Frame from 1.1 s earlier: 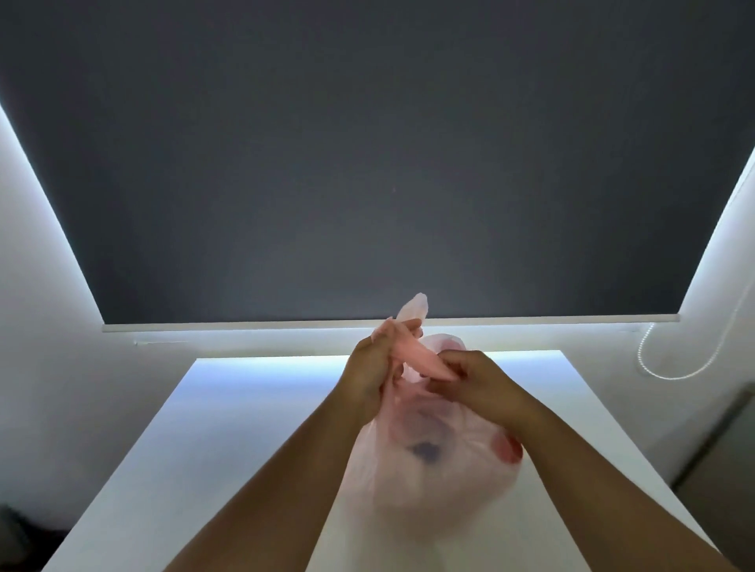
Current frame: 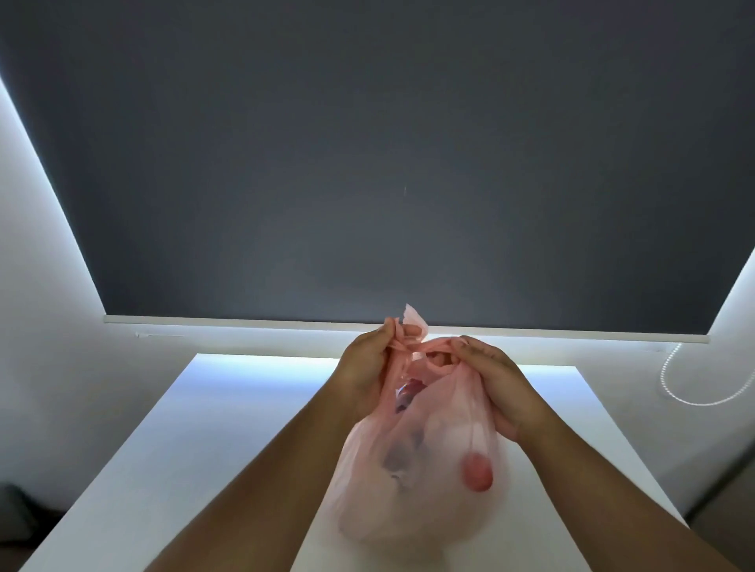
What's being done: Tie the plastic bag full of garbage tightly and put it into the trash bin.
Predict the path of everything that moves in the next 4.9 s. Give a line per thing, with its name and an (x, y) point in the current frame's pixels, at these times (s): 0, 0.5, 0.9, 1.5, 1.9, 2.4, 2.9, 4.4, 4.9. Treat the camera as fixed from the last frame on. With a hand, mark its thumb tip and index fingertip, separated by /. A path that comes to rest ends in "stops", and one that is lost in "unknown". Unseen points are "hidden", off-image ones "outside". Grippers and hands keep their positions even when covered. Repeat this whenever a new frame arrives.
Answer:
pink plastic garbage bag: (422, 451) (424, 458) (424, 459) (419, 462) (421, 467) (425, 460) (414, 440) (437, 408) (638, 378)
left hand: (394, 317)/(422, 334) (417, 332)/(432, 357) (415, 382)/(423, 389) (427, 367)/(430, 350) (423, 376)/(429, 360) (413, 347)/(419, 361) (358, 361)/(351, 376) (409, 317)/(402, 326) (538, 326)/(554, 341)
right hand: (449, 343)/(426, 351) (436, 349)/(427, 369) (440, 335)/(419, 351) (440, 367)/(422, 368) (433, 367)/(420, 367) (434, 333)/(426, 324) (473, 358)/(471, 366) (424, 272)/(417, 275) outside/(698, 381)

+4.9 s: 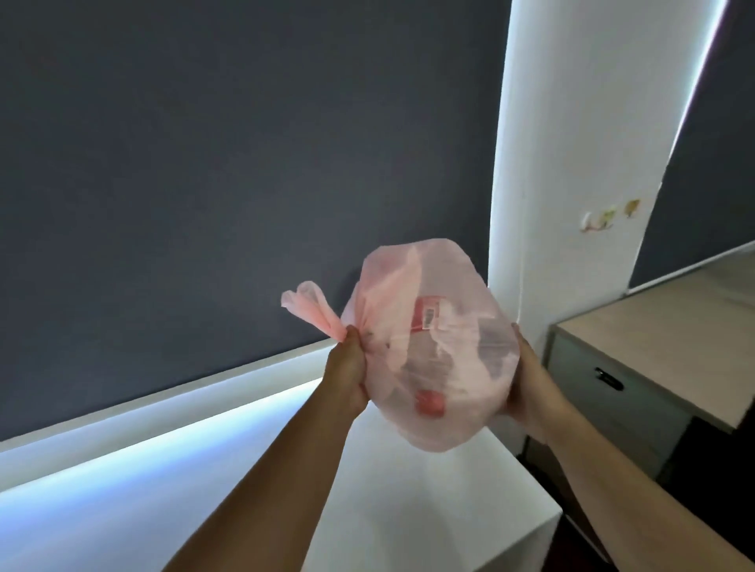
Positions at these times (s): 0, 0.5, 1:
pink plastic garbage bag: (432, 343) (656, 387) (582, 400)
left hand: (353, 325)/(373, 333) (578, 374)/(577, 372) (552, 372)/(542, 390)
right hand: (510, 320)/(467, 330) (727, 349)/(675, 362) (623, 366)/(589, 380)

